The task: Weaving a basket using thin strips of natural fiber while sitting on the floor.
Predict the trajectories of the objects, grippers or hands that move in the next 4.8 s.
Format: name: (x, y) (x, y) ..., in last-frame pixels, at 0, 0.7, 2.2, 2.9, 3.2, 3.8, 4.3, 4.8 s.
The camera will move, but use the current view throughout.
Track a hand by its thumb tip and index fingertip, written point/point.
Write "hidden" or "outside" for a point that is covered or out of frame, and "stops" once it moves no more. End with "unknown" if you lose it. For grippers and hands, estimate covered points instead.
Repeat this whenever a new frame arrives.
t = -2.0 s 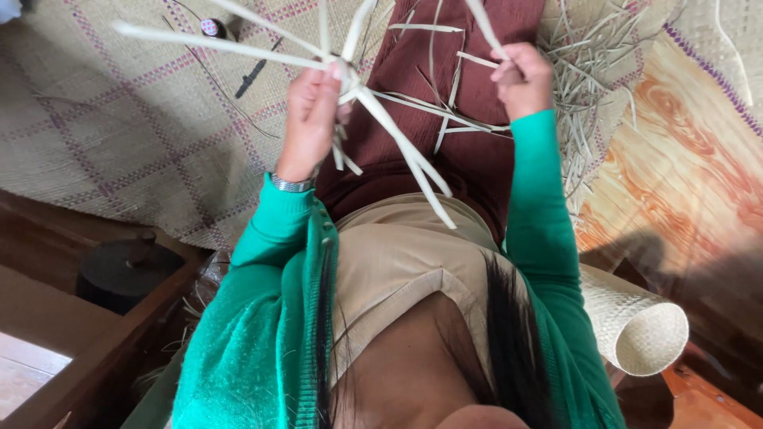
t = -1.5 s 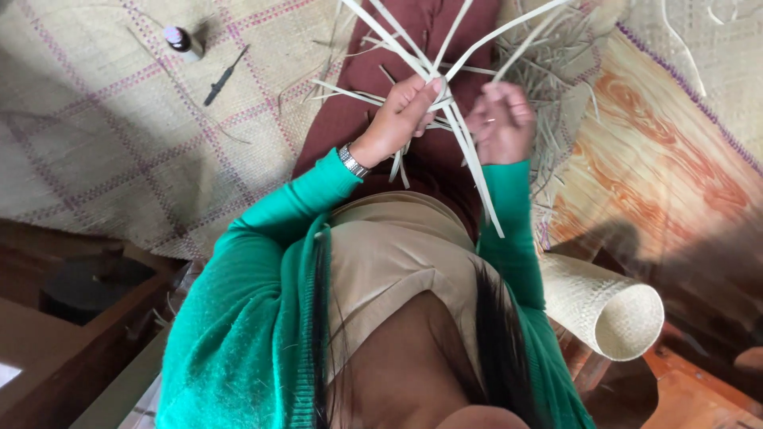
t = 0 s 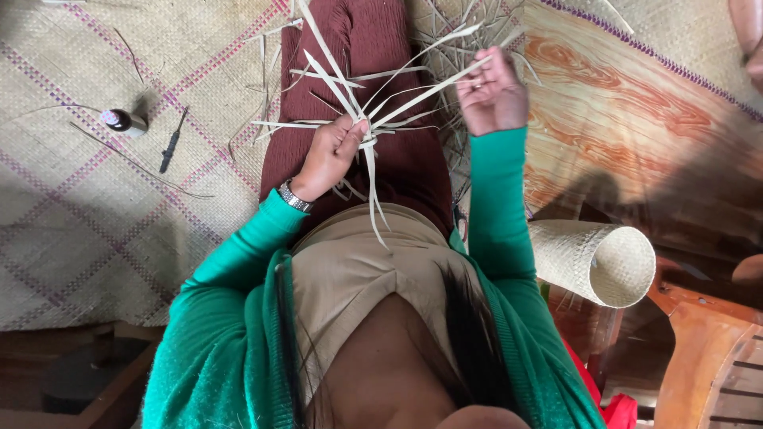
woven fiber basket base with radiating strips: (365, 131) (370, 115) (378, 125) (373, 128) (379, 122) (381, 125) (382, 125) (386, 130)
left hand: (363, 128)/(369, 134) (361, 105)/(370, 123) (370, 118)/(378, 138) (373, 114)/(372, 140) (377, 115)/(375, 145) (380, 126)/(393, 145) (374, 126)/(386, 155) (375, 145)/(378, 158)
right hand: (503, 52)/(497, 49) (404, 103)/(401, 100) (391, 124)/(387, 126) (390, 143)/(385, 121) (394, 118)/(392, 113) (396, 116)/(396, 114) (392, 117)/(388, 106) (398, 122)/(396, 114)

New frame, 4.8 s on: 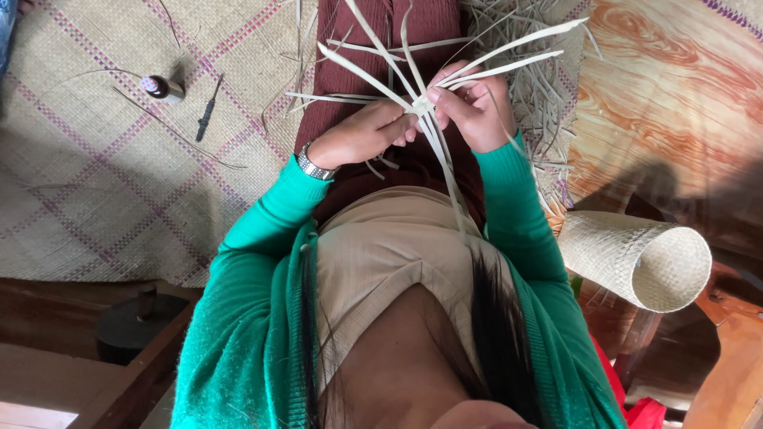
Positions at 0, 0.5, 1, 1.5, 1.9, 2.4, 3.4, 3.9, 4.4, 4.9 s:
woven fiber basket base with radiating strips: (422, 105) (420, 101) (423, 96) (420, 86) (416, 86) (418, 89) (387, 100) (331, 111) (351, 106) (304, 103)
pale fiber strip: (429, 44) (429, 44) (429, 44) (429, 44) (429, 44) (429, 44) (429, 44) (431, 60) (519, 56) hidden
left hand: (408, 121)/(410, 136) (421, 107)/(433, 123) (418, 89)/(428, 89) (413, 83)/(421, 82) (409, 83)/(416, 73) (410, 92)/(417, 86) (377, 101)/(391, 96) (319, 111)/(329, 106) (342, 108)/(357, 118) (298, 108)/(309, 113)
right hand: (435, 97)/(435, 87) (431, 98)/(433, 92) (436, 87)/(436, 75) (438, 88)/(444, 80) (437, 88)/(437, 74) (432, 80)/(441, 69) (406, 120)/(393, 57) (476, 72)/(475, 58) (521, 23)/(515, 21) (487, 93)/(479, 81)

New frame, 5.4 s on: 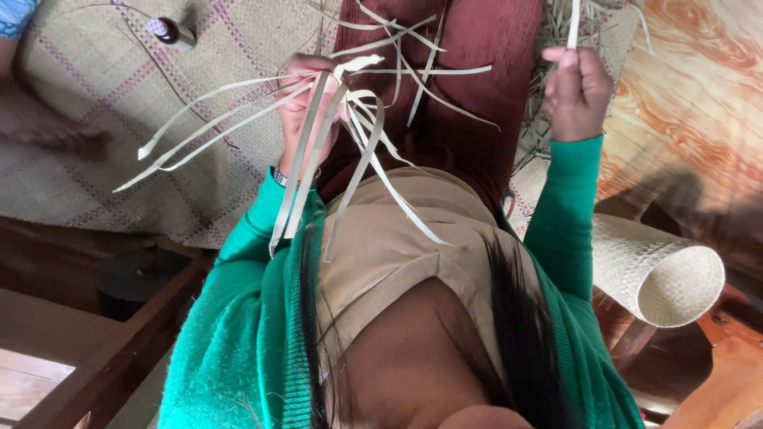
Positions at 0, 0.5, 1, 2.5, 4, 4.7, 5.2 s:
woven fiber basket base with radiating strips: (336, 79) (341, 86) (334, 73) (296, 95) (441, 68) (435, 70) (445, 69)
pale fiber strip: (573, 26) (483, 71) (516, 38) hidden hidden hidden hidden
pale fiber strip: (435, 72) (435, 72) (435, 72) (432, 29) hidden hidden hidden
left hand: (333, 82)/(344, 101) (336, 89)/(338, 85) (332, 77)/(338, 72) (281, 88)/(295, 92) (430, 56)/(444, 78) (435, 54)/(443, 83) (440, 60)/(442, 90)
right hand: (565, 58)/(549, 55) (505, 44)/(464, 53) (446, 85)/(449, 73) (442, 43)/(441, 42) (478, 54)/(475, 45) (459, 74)/(452, 68) (456, 67)/(465, 59)

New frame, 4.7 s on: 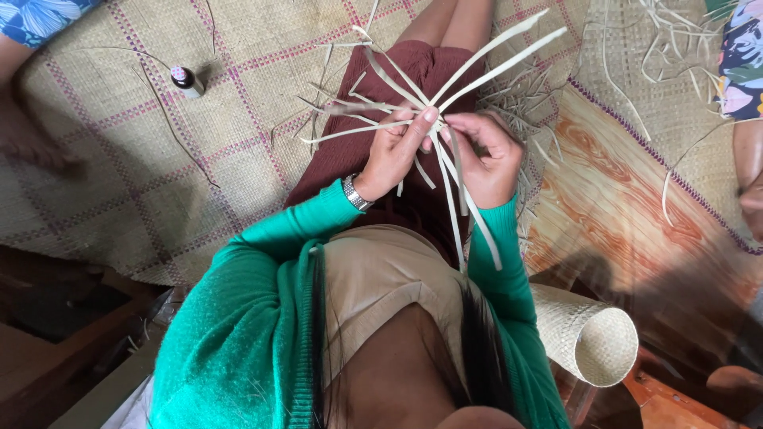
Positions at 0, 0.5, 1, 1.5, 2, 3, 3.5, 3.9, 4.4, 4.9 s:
woven fiber basket base with radiating strips: (434, 123) (436, 127) (439, 128) (436, 132) (434, 131) (426, 108) (418, 121) (422, 121) (431, 122) (430, 120)
left hand: (437, 111)/(438, 133) (436, 118)/(434, 141) (444, 120)/(446, 150) (426, 135)/(427, 131) (424, 132)/(426, 129) (423, 122)/(421, 114) (417, 138)/(414, 123) (425, 131)/(419, 123) (432, 129)/(425, 116) (430, 125)/(428, 112)
right hand: (450, 128)/(447, 122) (443, 128)/(449, 124) (434, 128)/(438, 115) (451, 119)/(449, 113) (449, 126)/(447, 119) (438, 103)/(442, 96) (430, 112)/(432, 106) (436, 113)/(434, 108) (449, 108)/(441, 110) (446, 111)/(447, 106)

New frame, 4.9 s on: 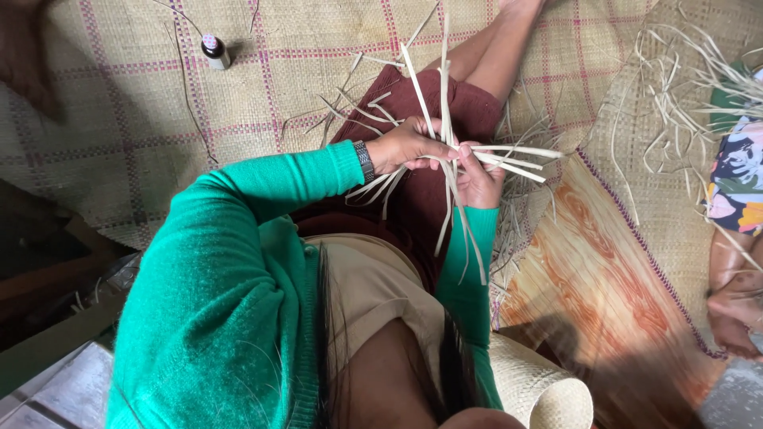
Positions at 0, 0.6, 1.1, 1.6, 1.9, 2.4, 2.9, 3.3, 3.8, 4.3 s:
woven fiber basket base with radiating strips: (452, 153) (457, 147) (465, 157) (448, 166) (445, 169) (453, 164) (464, 167) (454, 173) stops
left hand: (452, 156)/(453, 144) (462, 145)/(461, 142) (469, 153)/(469, 151) (455, 163)/(454, 161) (454, 169)/(450, 166) (463, 168)/(462, 162) (469, 165)/(469, 167) (461, 173)/(460, 173) (460, 163)/(461, 179) (466, 165)/(466, 185)
right hand: (467, 148)/(468, 145) (470, 168)/(468, 162) (483, 164)/(480, 155) (465, 169)/(464, 171) (461, 172)/(458, 175) (472, 169)/(468, 170) (481, 173)/(474, 172) (447, 192)/(447, 184) (456, 186)/(441, 190) (458, 185)/(447, 186)

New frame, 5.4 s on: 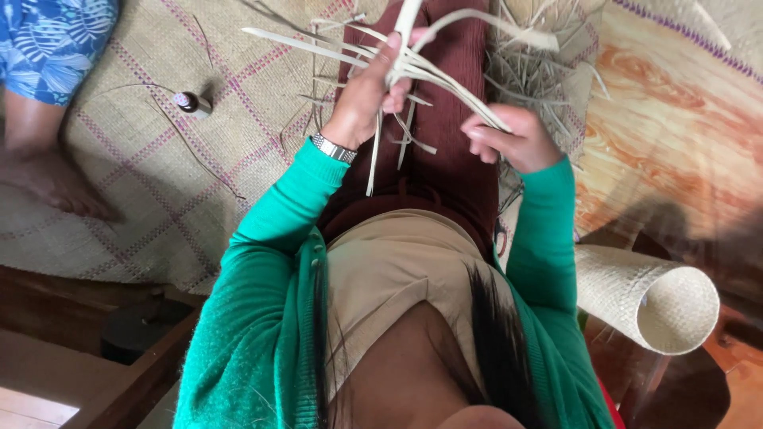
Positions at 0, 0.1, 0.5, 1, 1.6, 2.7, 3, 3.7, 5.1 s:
woven fiber basket base with radiating strips: (401, 62) (379, 42) (291, 36) (321, 70) (398, 97) (401, 109) (399, 108) (399, 112) (377, 112)
left hand: (393, 41)/(426, 35) (370, 22)/(405, 14) (267, 28)/(296, 61) (300, 54)/(338, 37) (388, 82)/(415, 95) (400, 94)/(405, 141) (400, 93)/(409, 143) (391, 96)/(401, 153) (377, 90)/(393, 146)
right hand: (477, 136)/(468, 128) (497, 140)/(489, 137) (435, 159)/(440, 108) (411, 140)/(407, 113) (421, 100)/(418, 89) (411, 103)/(416, 100) (416, 102)/(415, 92) (400, 113)/(401, 108) (389, 122)/(382, 111)

